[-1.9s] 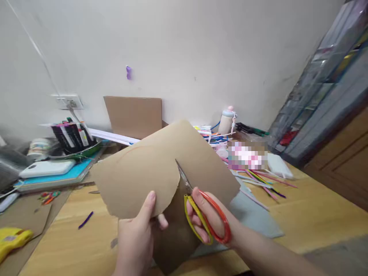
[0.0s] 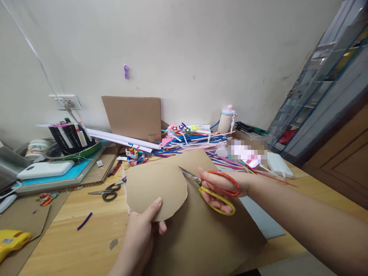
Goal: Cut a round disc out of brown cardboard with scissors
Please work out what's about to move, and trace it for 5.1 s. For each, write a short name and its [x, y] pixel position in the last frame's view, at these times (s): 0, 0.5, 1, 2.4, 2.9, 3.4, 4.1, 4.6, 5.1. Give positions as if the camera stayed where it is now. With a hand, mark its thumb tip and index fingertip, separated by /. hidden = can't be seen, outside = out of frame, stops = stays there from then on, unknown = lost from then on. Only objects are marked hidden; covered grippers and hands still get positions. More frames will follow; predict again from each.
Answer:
red and yellow scissors: [208, 187] [206, 193] hidden [208, 185] [211, 190] [209, 186] [206, 181] [211, 184] [208, 175]
brown cardboard disc: [158, 192] [160, 193] [159, 192] [164, 196] [166, 200] [165, 199] [162, 192] [167, 201] [166, 198]
brown cardboard sheet with round cutout: [195, 219] [193, 222] [192, 219] [196, 225] [198, 229] [196, 228] [191, 225] [195, 234] [196, 232]
left hand: [165, 197]/[163, 206] [167, 198]/[164, 206] [166, 198]/[164, 217] [169, 204]/[168, 213] [167, 205]/[166, 210] [167, 206]/[168, 210] [157, 192]/[159, 191] [159, 185]/[157, 182] [159, 183]/[158, 180]
right hand: [196, 167]/[209, 202] [200, 172]/[204, 211] unknown

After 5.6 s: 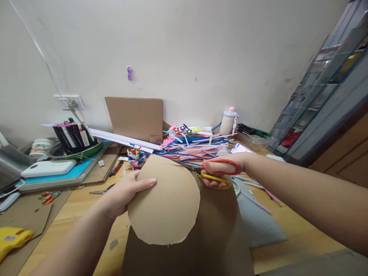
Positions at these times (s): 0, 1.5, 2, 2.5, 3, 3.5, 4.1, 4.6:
red and yellow scissors: [208, 172] [207, 193] [207, 192] [207, 184] [206, 180] [203, 178] [202, 184] [247, 188]
brown cardboard disc: [164, 203] [159, 198] [158, 203] [157, 201] [158, 212] [152, 214] [157, 226] [125, 200]
brown cardboard sheet with round cutout: [201, 232] [198, 235] [199, 235] [200, 236] [206, 236] [203, 237] [212, 239] [210, 223]
left hand: [160, 180]/[160, 176] [152, 185]/[150, 181] [152, 186]/[149, 182] [151, 184]/[149, 177] [155, 192]/[156, 183] [151, 188]/[155, 183] [157, 195]/[161, 189] [109, 199]/[110, 195]
right hand: [202, 162]/[212, 186] [201, 176]/[200, 203] [196, 182]/[208, 203] [197, 170]/[209, 198] [199, 164]/[206, 197] [195, 173]/[212, 192] [191, 179]/[210, 196] [227, 187]/[242, 196]

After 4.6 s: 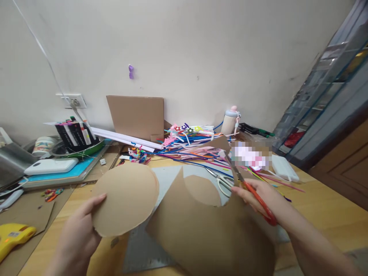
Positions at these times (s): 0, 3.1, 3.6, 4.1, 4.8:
red and yellow scissors: [248, 189] hidden hidden [200, 185] [196, 199]
brown cardboard disc: [125, 199] [159, 207] [174, 193] [158, 188] [159, 188]
brown cardboard sheet with round cutout: [212, 224] [134, 123] stops
left hand: [110, 197]/[111, 194] [145, 200]/[143, 195] [160, 178]/[162, 175] [150, 178]/[148, 175] [149, 179]/[144, 177]

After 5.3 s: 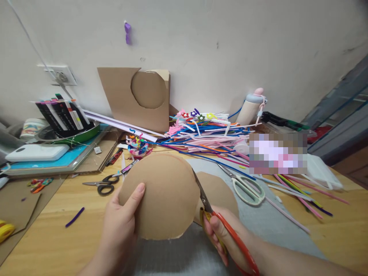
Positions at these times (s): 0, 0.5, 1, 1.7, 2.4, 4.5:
brown cardboard disc: [160, 197] [164, 201] [167, 205] [167, 206] [169, 211] [167, 225]
left hand: [147, 182]/[141, 179] [149, 185]/[145, 181] [154, 187]/[148, 182] [155, 187]/[148, 182] [158, 189]/[150, 185] [160, 199]/[156, 195]
right hand: [208, 215]/[210, 234] [214, 212]/[206, 227] [220, 213]/[210, 232] [221, 213]/[210, 230] [223, 215]/[213, 234] [225, 231]/[216, 241]

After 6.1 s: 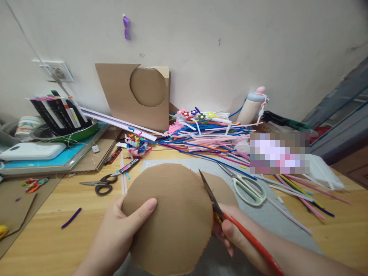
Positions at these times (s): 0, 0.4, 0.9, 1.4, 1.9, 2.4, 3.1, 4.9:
brown cardboard disc: [168, 219] [165, 219] [169, 225] [167, 228] [167, 213] [167, 221] stops
left hand: [159, 196]/[154, 193] [157, 196]/[149, 194] [161, 202]/[155, 200] [161, 204]/[154, 201] [156, 189]/[151, 182] [161, 193]/[155, 185] [161, 194]/[156, 186] [158, 194]/[154, 191]
right hand: [223, 223]/[218, 236] [219, 220]/[226, 238] unknown

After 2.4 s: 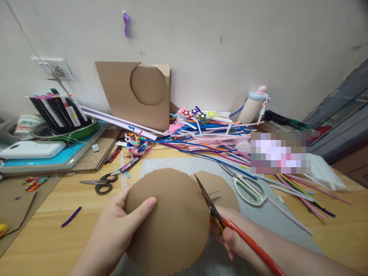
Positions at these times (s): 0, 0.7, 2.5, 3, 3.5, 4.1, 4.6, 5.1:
brown cardboard disc: [167, 221] [168, 222] [167, 223] [168, 228] [165, 230] [166, 216] [167, 218] [168, 220]
left hand: [161, 192]/[155, 184] [161, 193]/[156, 185] [159, 194]/[154, 191] [162, 198]/[159, 191] [161, 198]/[157, 193] [157, 189]/[151, 185] [158, 193]/[149, 188] [160, 195]/[153, 191]
right hand: [225, 232]/[194, 233] [218, 230]/[199, 239] [213, 224]/[204, 242] unknown

